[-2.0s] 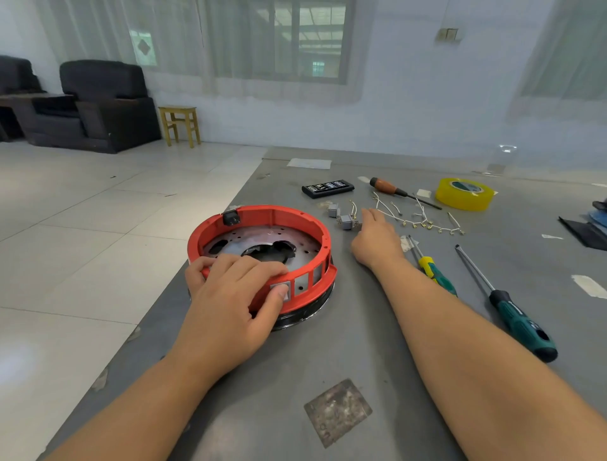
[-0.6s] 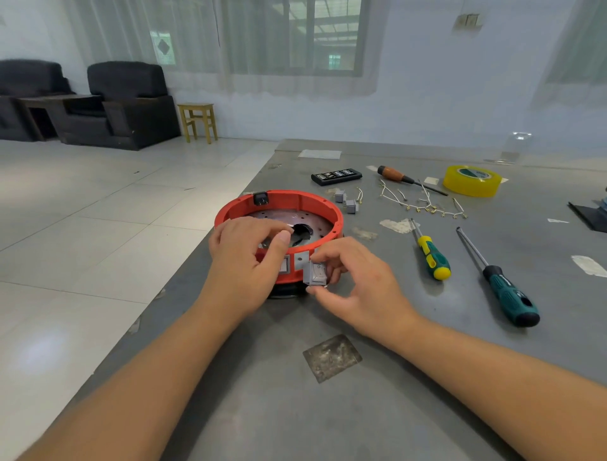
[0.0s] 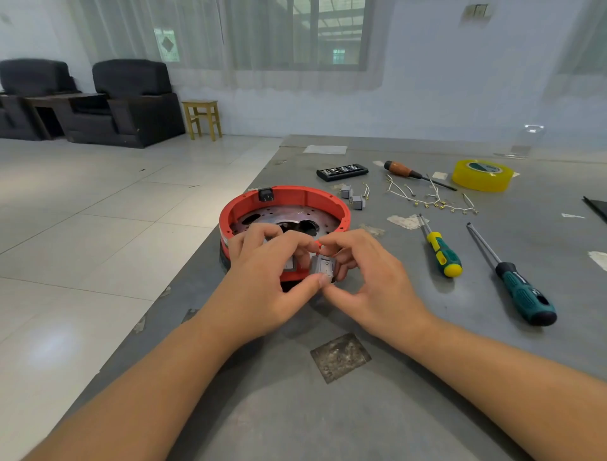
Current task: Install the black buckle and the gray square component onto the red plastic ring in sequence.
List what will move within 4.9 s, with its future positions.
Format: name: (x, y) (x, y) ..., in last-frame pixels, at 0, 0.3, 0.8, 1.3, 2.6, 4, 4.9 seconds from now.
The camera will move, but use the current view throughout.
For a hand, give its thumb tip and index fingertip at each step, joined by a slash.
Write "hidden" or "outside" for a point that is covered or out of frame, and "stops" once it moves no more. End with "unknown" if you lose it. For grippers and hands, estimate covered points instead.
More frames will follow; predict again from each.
gray square switch: (322, 267) (318, 259) (317, 258) (319, 258) (310, 258) (310, 259) (304, 268)
left hand: (323, 276)/(318, 248) (312, 270)/(314, 242) (319, 268)/(318, 239) (311, 265)/(309, 254) (308, 260)/(307, 241) (305, 255)/(310, 241) (295, 267)/(303, 246)
right hand: (320, 277)/(321, 242) (323, 272)/(324, 243) (327, 262)/(327, 244) (322, 267)/(330, 257) (320, 263)/(324, 263) (321, 254)/(318, 231) (318, 265)/(310, 243)

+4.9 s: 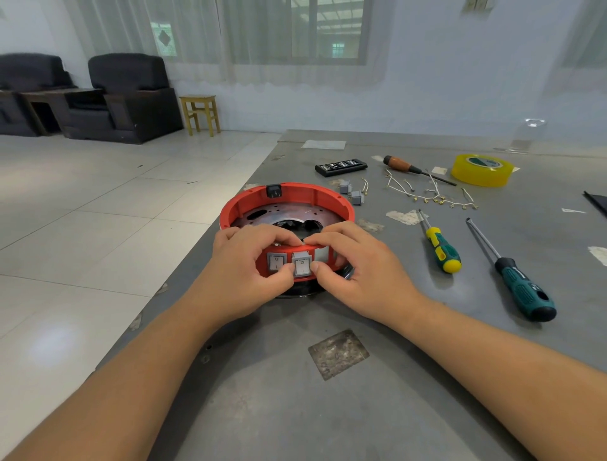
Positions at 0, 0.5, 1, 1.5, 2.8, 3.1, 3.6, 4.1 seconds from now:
red plastic ring with metal base: (287, 231) (296, 232) (295, 233) (296, 233) (273, 226) stops
gray square switch: (302, 264) (298, 266) (299, 263) (299, 262) (284, 252) (283, 251) (282, 250) (285, 254)
gray square switch: (357, 198) (357, 198) (357, 198) (357, 198) (357, 198) (349, 199) (354, 209) (350, 238)
left hand: (292, 263)/(301, 242) (285, 264)/(294, 246) (288, 263)/(290, 246) (287, 261)/(291, 241) (295, 243)/(298, 239) (294, 243)/(296, 239) (295, 244)/(298, 238) (304, 254)/(304, 225)
right hand: (316, 261)/(308, 239) (313, 266)/(313, 244) (312, 263)/(314, 248) (313, 260)/(315, 249) (359, 217)/(358, 204) (358, 210)/(353, 193) (362, 216)/(360, 206) (344, 243)/(356, 232)

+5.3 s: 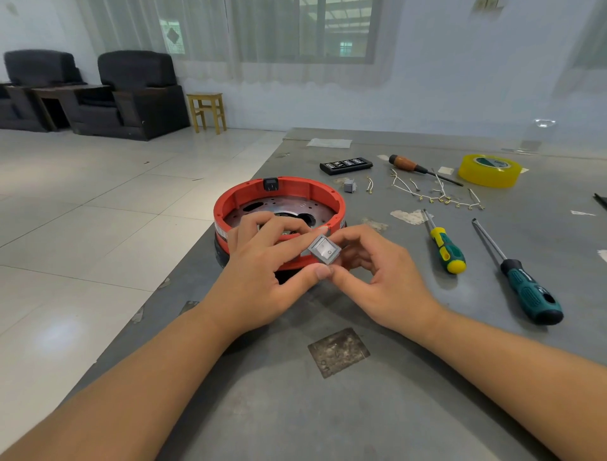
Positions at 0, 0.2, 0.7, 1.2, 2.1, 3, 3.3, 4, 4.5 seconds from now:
gray square switch: (324, 250) (336, 239) (324, 247) (322, 255) (317, 248) (307, 243) stops
left hand: (320, 259)/(322, 226) (270, 220)/(288, 191) (319, 258)/(323, 226) (328, 268)/(315, 244) (309, 250)/(306, 222) (300, 245)/(304, 224) (299, 246)/(303, 226) (299, 244)/(307, 225) (299, 242)/(299, 227)
right hand: (322, 264)/(326, 243) (338, 248)/(339, 234) (326, 262)/(322, 237) (331, 253)/(328, 240) (322, 259)/(327, 245) (309, 248)/(314, 239) (309, 247)/(316, 238) (321, 244)/(316, 237) (319, 244)/(319, 246)

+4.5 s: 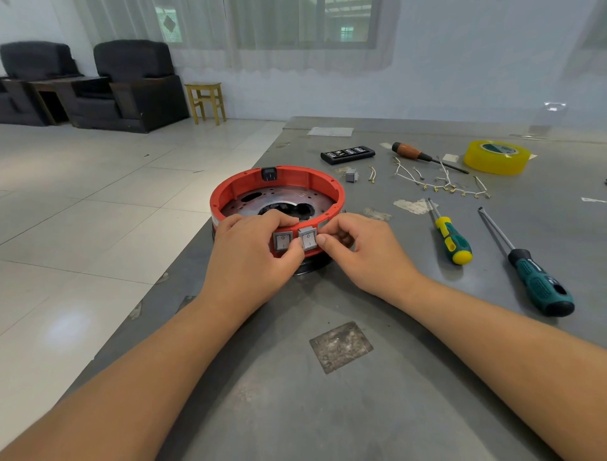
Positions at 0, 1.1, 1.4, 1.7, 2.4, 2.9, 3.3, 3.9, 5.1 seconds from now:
red plastic ring with metal base: (277, 213) (278, 214) (277, 214) (270, 205) (267, 204) (269, 207) (277, 216) stops
gray square switch: (308, 239) (300, 241) (286, 239) (278, 230) (282, 232) (277, 236) (284, 245) stops
gray square switch: (351, 175) (351, 175) (351, 175) (351, 175) (356, 189) (360, 200) (334, 247) (316, 240) (313, 239)
left hand: (299, 234)/(299, 219) (286, 236)/(293, 219) (298, 237)/(298, 224) (287, 226)/(288, 218) (291, 229)/(291, 218) (289, 230)/(288, 222) (306, 241)/(308, 221) (314, 250)/(315, 226) (310, 243)/(295, 219)
right hand: (319, 236)/(320, 238) (333, 229)/(328, 209) (334, 223)/(328, 208) (359, 203)/(360, 198) (350, 177)/(347, 169) (355, 209)/(357, 190) (332, 262)/(339, 232) (324, 256)/(327, 230) (319, 243)/(323, 238)

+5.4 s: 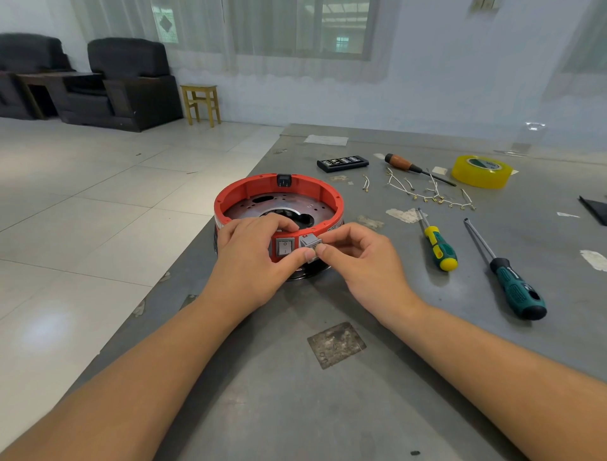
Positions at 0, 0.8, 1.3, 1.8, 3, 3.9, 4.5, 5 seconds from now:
gray square switch: hidden hidden hidden (262, 244) (253, 243) (256, 245) (258, 246) (264, 259)
gray square switch: (285, 246) (284, 247) (285, 246) (277, 243) (270, 243) (272, 245) (280, 248) (285, 256)
gray square switch: (310, 242) (309, 242) (308, 243) (300, 245) (292, 244) (292, 245) (301, 247) (306, 254)
left hand: (311, 245)/(296, 226) (306, 240)/(296, 225) (302, 244)/(297, 227) (288, 246)/(289, 226) (284, 244)/(281, 225) (257, 235)/(268, 222) (237, 214)/(244, 198) (271, 246)/(271, 232)
right hand: (317, 245)/(319, 241) (314, 243)/(317, 240) (313, 244)/(323, 215) (312, 240)/(305, 225) (304, 239)/(306, 227) (297, 236)/(300, 230) (306, 236)/(307, 233) (308, 239)/(323, 237)

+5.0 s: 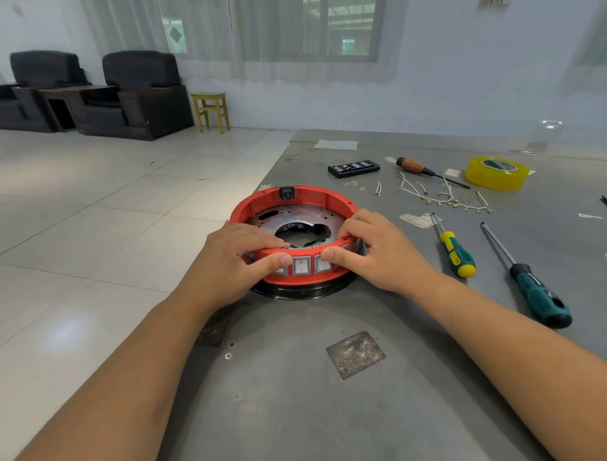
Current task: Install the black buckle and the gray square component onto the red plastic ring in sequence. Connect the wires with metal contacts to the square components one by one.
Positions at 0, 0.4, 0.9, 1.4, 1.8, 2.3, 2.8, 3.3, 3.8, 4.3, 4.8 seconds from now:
red plastic ring with metal base: (295, 238) (304, 237) (322, 269) (339, 268) (339, 270) (323, 224) (303, 197) (317, 183) (311, 173) (316, 173) (319, 174)
gray square switch: (281, 269) (302, 266) (352, 255) (400, 245) (401, 244) (364, 174) (320, 139) (324, 126) (308, 120) (317, 121) (322, 121)
gray square switch: (302, 265) (325, 265) (361, 250) (395, 236) (396, 235) (354, 170) (305, 138) (309, 127) (295, 123) (304, 122) (310, 122)
gray square switch: (322, 263) (342, 261) (366, 244) (387, 228) (387, 229) (344, 169) (291, 140) (295, 130) (284, 128) (292, 126) (298, 126)
left hand: (287, 256)/(287, 242) (297, 251)/(290, 238) (264, 222)/(273, 216) (275, 239)/(281, 224) (294, 232)/(281, 236) (259, 233)/(263, 237) (271, 232)/(251, 233) (297, 216)/(293, 217) (308, 210)/(285, 210) (310, 207)/(285, 205) (314, 209)/(287, 207)
right hand: (324, 248)/(339, 246) (334, 240)/(345, 239) (372, 230)/(362, 207) (445, 242)/(439, 232) (463, 250)/(458, 239) (402, 170)/(388, 203) (326, 228)/(365, 200) (372, 199)/(371, 196) (374, 217)/(368, 211) (433, 189)/(427, 193) (430, 186)/(426, 188)

